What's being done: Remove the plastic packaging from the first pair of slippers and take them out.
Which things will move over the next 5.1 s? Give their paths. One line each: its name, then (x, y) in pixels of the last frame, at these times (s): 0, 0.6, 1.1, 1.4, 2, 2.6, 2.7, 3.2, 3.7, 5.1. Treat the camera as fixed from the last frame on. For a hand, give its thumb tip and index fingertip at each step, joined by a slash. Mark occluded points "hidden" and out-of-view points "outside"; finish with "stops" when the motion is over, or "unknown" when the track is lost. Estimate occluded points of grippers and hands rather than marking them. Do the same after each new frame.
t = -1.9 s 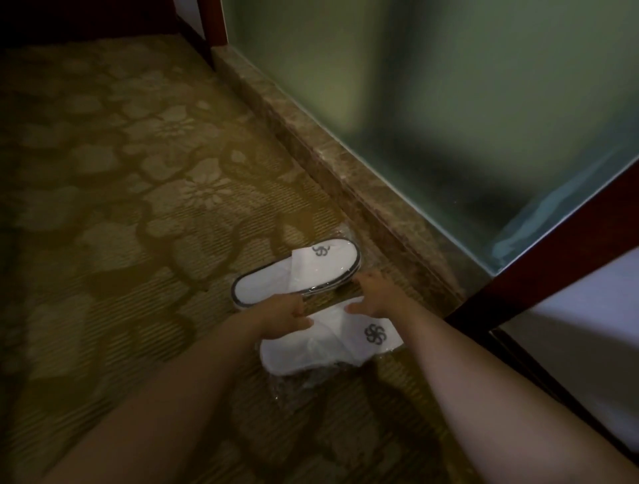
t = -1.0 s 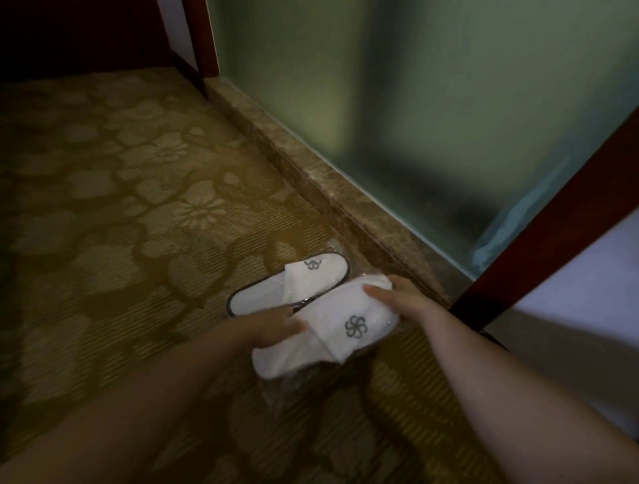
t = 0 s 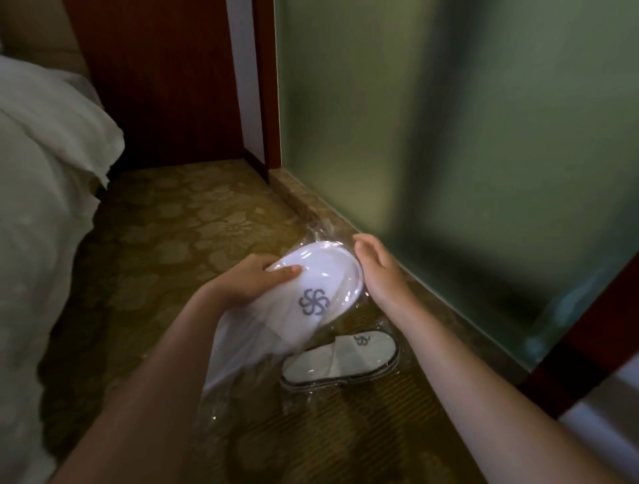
all-white slipper with flower logo: (280, 311) (250, 306) (251, 317) (253, 320) (262, 323) (260, 338) (260, 337) (270, 340) (270, 346) (338, 294)
clear plastic bag: (277, 319) (248, 320) (250, 328) (253, 329) (266, 331) (265, 346) (267, 344) (286, 342) (276, 350) (319, 295)
left hand: (300, 264)/(293, 276) (269, 252)/(270, 278) (272, 263)/(268, 291) (275, 267)/(270, 297) (291, 276)/(279, 294) (309, 294)/(288, 304) (307, 294)/(284, 308) (300, 291)/(285, 314) (302, 300)/(290, 316) (237, 297)/(240, 303)
right hand: (358, 239)/(348, 233) (330, 274)/(328, 252) (328, 275)/(327, 273) (337, 261)/(335, 272) (383, 238)/(370, 250) (349, 271)/(353, 285) (366, 260)/(368, 274) (392, 266)/(390, 265) (359, 300)/(354, 298) (405, 285)/(398, 283)

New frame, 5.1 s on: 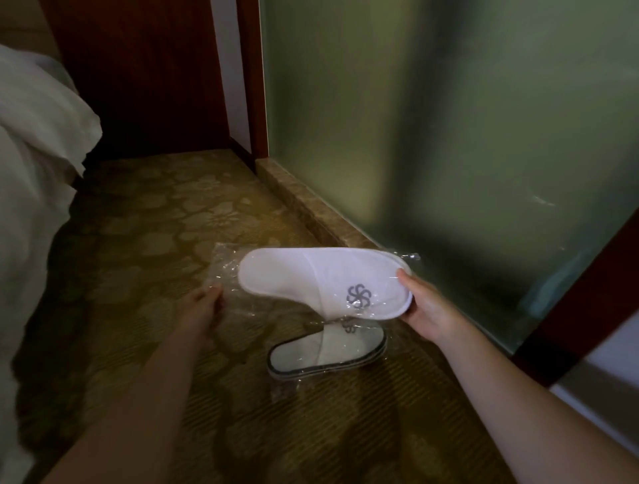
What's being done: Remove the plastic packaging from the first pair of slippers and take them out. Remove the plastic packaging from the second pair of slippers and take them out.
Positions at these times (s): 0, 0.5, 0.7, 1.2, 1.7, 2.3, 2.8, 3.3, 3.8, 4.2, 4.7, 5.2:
all-white slipper with flower logo: (324, 281) (391, 271) (406, 261) (420, 232) (399, 257) (396, 278) (382, 305) (356, 331) (328, 341) (328, 343) (313, 324) (224, 335)
all-white slipper with folded strap: hidden hidden hidden hidden hidden hidden hidden hidden hidden (346, 358) (360, 341) (313, 336)
clear plastic bag: (305, 282) (243, 287) (247, 285) (293, 271) (344, 347) (382, 410) (381, 415) (363, 420) stops
left hand: (221, 287)/(225, 292) (164, 314)/(168, 309) (179, 310)/(184, 303) (244, 313)/(247, 303) (305, 362)/(266, 315) (343, 450)/(340, 408) (346, 438)/(328, 390) (349, 364)/(317, 288) (347, 376)/(315, 293) (364, 318)/(337, 300) (335, 295)/(312, 292) (227, 297)/(222, 306)
right hand: (392, 271)/(384, 270) (449, 275)/(447, 282) (462, 279)/(457, 286) (468, 261)/(462, 266) (450, 273)/(445, 280) (449, 286)/(446, 295) (436, 288)/(435, 293) (404, 280)/(410, 283) (371, 272)/(362, 285) (343, 260)/(339, 271) (380, 270)/(382, 274) (341, 286)/(354, 278)

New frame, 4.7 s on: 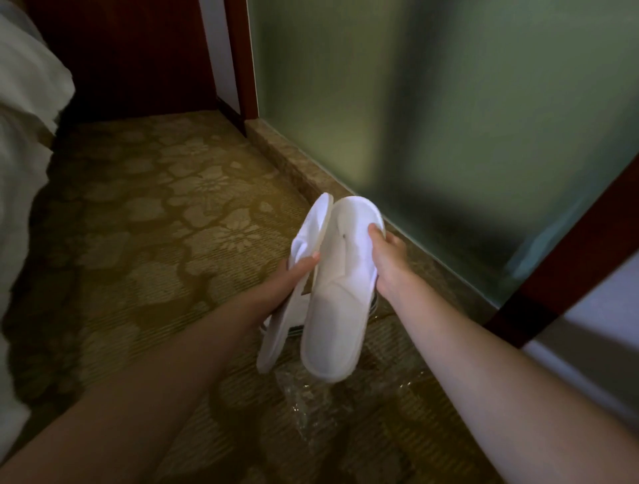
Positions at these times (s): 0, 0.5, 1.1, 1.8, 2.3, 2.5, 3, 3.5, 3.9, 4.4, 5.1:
all-white slipper with flower logo: (297, 277) (207, 292) (138, 331) (142, 356) (146, 357) (143, 358) (134, 362) stops
all-white slipper with folded strap: (341, 289) (300, 286) (191, 351) (145, 442) (155, 441) (153, 438) (204, 421) stops
white slipper with dark trim: (298, 314) (298, 314) (298, 314) (298, 314) (298, 314) (298, 314) (298, 314) (315, 303) (314, 280) (313, 235) (285, 279)
clear plastic bag: (327, 309) (327, 309) (327, 309) (327, 309) (327, 309) (327, 309) (327, 309) (317, 306) (316, 283) (324, 235) (297, 267)
left hand: (321, 251)/(301, 250) (212, 256)/(209, 267) (147, 299)/(145, 294) (154, 333)/(155, 327) (158, 350)/(157, 330) (169, 348)/(160, 324) (262, 331)/(261, 322) (280, 312)/(277, 325) (283, 274)/(279, 283) (252, 242)/(260, 248) (305, 254)/(274, 231)
right hand: (369, 226)/(372, 231) (329, 244)/(344, 236) (255, 310)/(261, 302) (216, 424)/(225, 401) (227, 419)/(247, 415) (229, 405)/(252, 392) (268, 344)/(268, 345) (334, 330)/(331, 334) (352, 321)/(347, 325) (350, 246)/(370, 251) (322, 242)/(333, 233)

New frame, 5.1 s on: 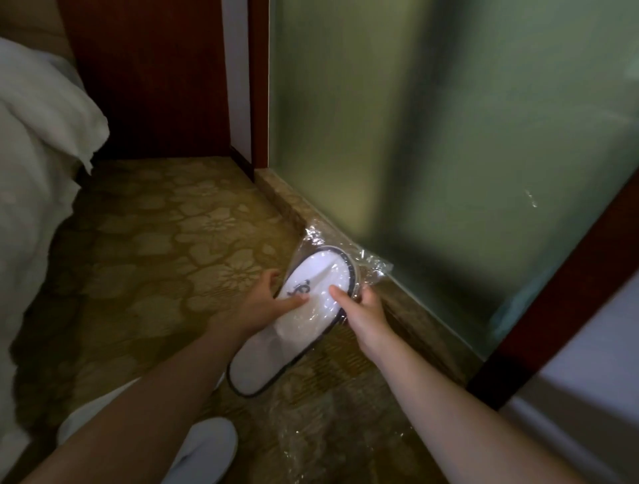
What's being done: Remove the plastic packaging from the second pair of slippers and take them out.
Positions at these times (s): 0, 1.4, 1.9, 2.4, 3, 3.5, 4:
white slipper with dark trim: (293, 319) (242, 377) (252, 375) (247, 376) (245, 379) (257, 378) (296, 314)
clear plastic bag: (303, 309) (255, 367) (265, 364) (258, 366) (258, 372) (267, 375) (301, 316)
left hand: (312, 297)/(284, 275) (294, 319)/(290, 315) (302, 325)/(285, 329) (298, 329)/(276, 334) (295, 346)/(286, 337) (305, 359)/(307, 339) (295, 315)/(273, 279)
right hand: (327, 288)/(337, 280) (342, 279)/(340, 284) (366, 278)/(360, 283) (325, 283)/(331, 261) (330, 291)/(326, 295) (315, 341)/(312, 329) (352, 301)/(350, 301)

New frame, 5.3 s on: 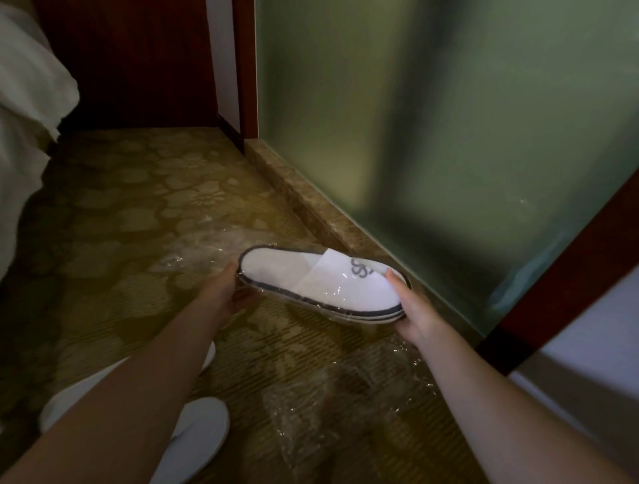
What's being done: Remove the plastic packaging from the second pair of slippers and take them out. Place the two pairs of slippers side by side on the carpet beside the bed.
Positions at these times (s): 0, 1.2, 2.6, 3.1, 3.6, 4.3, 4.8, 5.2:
white slipper with dark trim: (323, 282) (380, 267) (313, 346) (295, 354) (298, 311) (310, 356) (314, 367) (108, 106)
white slipper with dark trim: (324, 309) (369, 290) hidden hidden hidden (267, 361) (179, 382) hidden
clear plastic bag: (275, 271) (280, 302) hidden hidden (349, 303) stops
left hand: (248, 261)/(253, 269) (273, 304)/(279, 306) (322, 307)/(319, 307) (314, 281)/(323, 305) (276, 263)/(278, 272) (254, 317)/(256, 325) (126, 305)/(139, 329) unknown
right hand: (381, 275)/(379, 286) (426, 288)/(427, 301) (366, 267)/(369, 278) (354, 257)/(354, 272) (315, 278)/(330, 278) (317, 321)/(321, 331) (334, 298)/(335, 314) outside/(226, 84)

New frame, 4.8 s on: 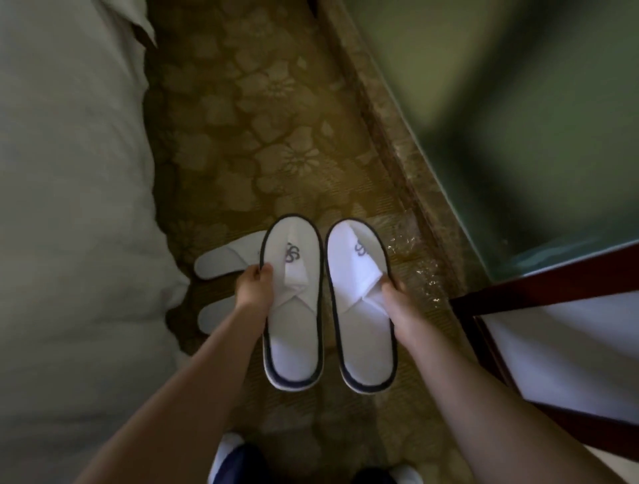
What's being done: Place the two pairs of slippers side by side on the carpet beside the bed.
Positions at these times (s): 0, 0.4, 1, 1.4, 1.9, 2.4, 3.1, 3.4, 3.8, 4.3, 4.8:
white slipper with dark trim: (360, 304) (306, 261) outside hidden hidden hidden hidden hidden hidden outside outside
white slipper with dark trim: (293, 301) (146, 273) hidden hidden hidden hidden hidden hidden hidden outside outside
left hand: (266, 261)/(267, 266) (78, 202)/(89, 231) unknown
right hand: (381, 272)/(379, 273) (341, 187)/(346, 201) outside unknown

